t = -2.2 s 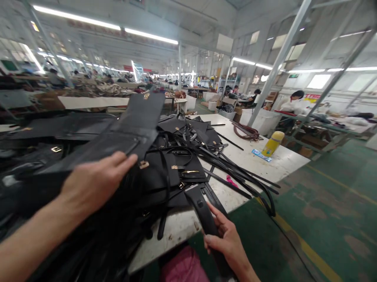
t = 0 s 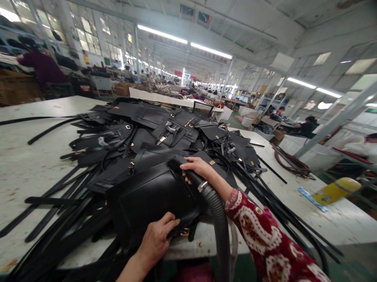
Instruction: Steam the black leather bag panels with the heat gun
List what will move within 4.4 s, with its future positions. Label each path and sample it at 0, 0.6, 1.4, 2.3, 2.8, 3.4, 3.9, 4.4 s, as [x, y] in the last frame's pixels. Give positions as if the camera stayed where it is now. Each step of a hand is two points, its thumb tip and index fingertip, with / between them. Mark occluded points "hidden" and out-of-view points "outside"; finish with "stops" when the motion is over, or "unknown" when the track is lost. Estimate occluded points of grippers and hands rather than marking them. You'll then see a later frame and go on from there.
black heat gun nozzle with gray hose: [188, 172] [206, 178] [192, 173] [197, 169] [203, 172] [196, 192] [160, 217] [169, 229]
black leather panel with pocket: [153, 200] [155, 208] [162, 211] [169, 203] [173, 188] [170, 192] [172, 187] [174, 188]
left hand: [168, 229]/[181, 223] [175, 191]/[179, 174] [170, 171]/[164, 154] [182, 164]/[183, 160] [169, 147]/[166, 146] [139, 210]/[136, 207] [137, 210]/[139, 208] [138, 213]/[138, 212]
right hand: [180, 167]/[179, 162] [201, 176]/[202, 161] [188, 173]/[188, 159] [196, 169]/[193, 159] [198, 173]/[200, 159] [193, 204]/[194, 179] [159, 225]/[158, 194] [168, 247]/[166, 210]

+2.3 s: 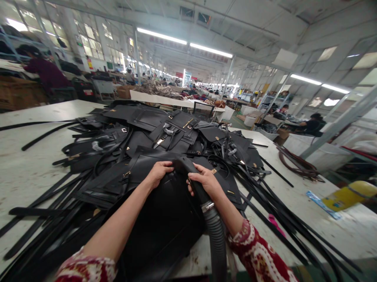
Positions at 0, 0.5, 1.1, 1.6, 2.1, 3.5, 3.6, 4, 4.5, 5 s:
black heat gun nozzle with gray hose: [192, 177] [199, 181] [190, 204] [147, 237] [157, 251] [206, 248] [211, 236] outside outside [196, 260]
black leather panel with pocket: [162, 215] [168, 196] [163, 202] [166, 197] stops
left hand: [177, 170]/[179, 166] [164, 152]/[162, 150] [127, 225]/[125, 220] [125, 226]/[128, 222] [126, 228]/[126, 227] [188, 246]/[186, 257] [189, 246]/[187, 254] [194, 252]/[191, 247] [194, 252]/[190, 244] [186, 255]/[183, 248]
right hand: [190, 178]/[189, 165] [193, 182]/[196, 165] [185, 221]/[189, 189] [143, 249]/[148, 208] [153, 277]/[156, 226] [208, 271]/[200, 225] [214, 261]/[208, 217] outside/[223, 271] outside/[229, 270] outside/[197, 239]

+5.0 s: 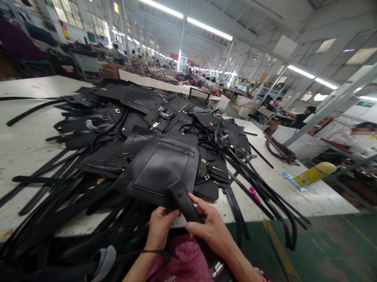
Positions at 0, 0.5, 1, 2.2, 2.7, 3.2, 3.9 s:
black heat gun nozzle with gray hose: [187, 208] [190, 220] [190, 215] [208, 174] [201, 177] [215, 183] [228, 200]
black leather panel with pocket: [163, 170] [163, 172] [166, 172] hidden hidden [114, 96] [161, 166]
left hand: [179, 209]/[176, 206] [173, 202]/[174, 201] [178, 205]/[179, 204] unknown
right hand: [189, 230]/[188, 195] [193, 249]/[191, 207] [193, 250]/[190, 206] [206, 168]/[200, 162] [199, 176]/[196, 166] [215, 188]/[217, 171] [227, 213]/[229, 193]

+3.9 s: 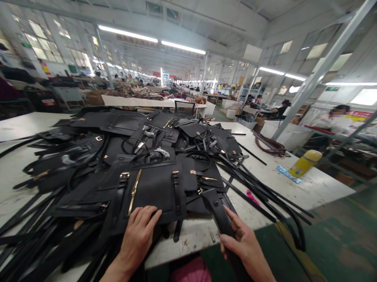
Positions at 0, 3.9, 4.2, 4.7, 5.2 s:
black heat gun nozzle with gray hose: [221, 218] [205, 223] [180, 225] [186, 218] [164, 213]
left hand: [148, 221]/[162, 212] [157, 214]/[165, 210] [152, 213]/[157, 214] [152, 213]/[156, 213] [152, 213]/[155, 218]
right hand: [220, 236]/[222, 208] [212, 249]/[208, 215] [181, 245]/[179, 214] [184, 236]/[189, 207] [161, 225]/[162, 199]

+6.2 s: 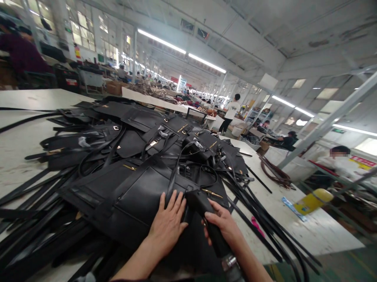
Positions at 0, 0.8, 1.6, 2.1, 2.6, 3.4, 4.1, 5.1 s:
black heat gun nozzle with gray hose: [206, 214] [214, 201] [210, 211] [103, 255] [148, 224] [102, 269] [130, 244] [133, 246]
black leather panel with pocket: [152, 200] [156, 199] [150, 209] [155, 203] [142, 212] [135, 227] [137, 221] [141, 221]
left hand: [189, 223]/[188, 202] [182, 219]/[191, 205] [186, 230]/[192, 210] [185, 236]/[191, 216] [173, 236]/[182, 224] [98, 228]/[103, 228] [103, 243]/[105, 238] [114, 239]/[120, 220]
right hand: [207, 214]/[203, 199] [214, 195]/[208, 190] [212, 216]/[206, 200] [88, 271]/[96, 229] [141, 250]/[153, 204] outside/[106, 248] [130, 252]/[130, 222] [126, 271]/[133, 222]

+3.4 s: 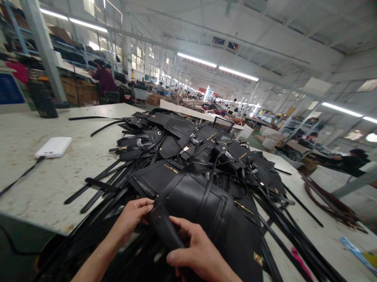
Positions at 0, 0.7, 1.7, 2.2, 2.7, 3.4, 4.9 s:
black heat gun nozzle with gray hose: [167, 233] [181, 223] [184, 224] [200, 222] [199, 203] [198, 203] [272, 258]
black leather panel with pocket: [191, 208] [193, 204] [195, 203] [186, 215] [181, 218] [180, 221] [228, 263]
left hand: [157, 205]/[159, 206] [160, 217]/[161, 214] [167, 216]/[170, 204] [157, 236]/[160, 220] [186, 173]/[186, 178] [181, 178]/[182, 181] unknown
right hand: [168, 268]/[167, 220] [184, 228]/[178, 207] [183, 239]/[181, 207] [200, 238]/[198, 207] [198, 213]/[199, 191] [199, 203]/[195, 189] outside/[269, 243]

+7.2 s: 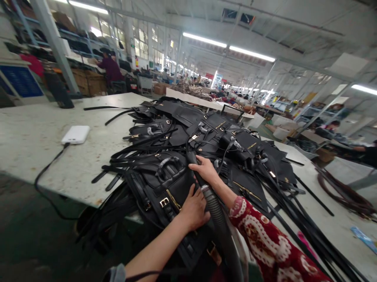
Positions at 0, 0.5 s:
black leather panel with handle and buckles: [176, 200] [178, 190]
left hand: [213, 212]/[214, 194] [208, 205]/[212, 190]

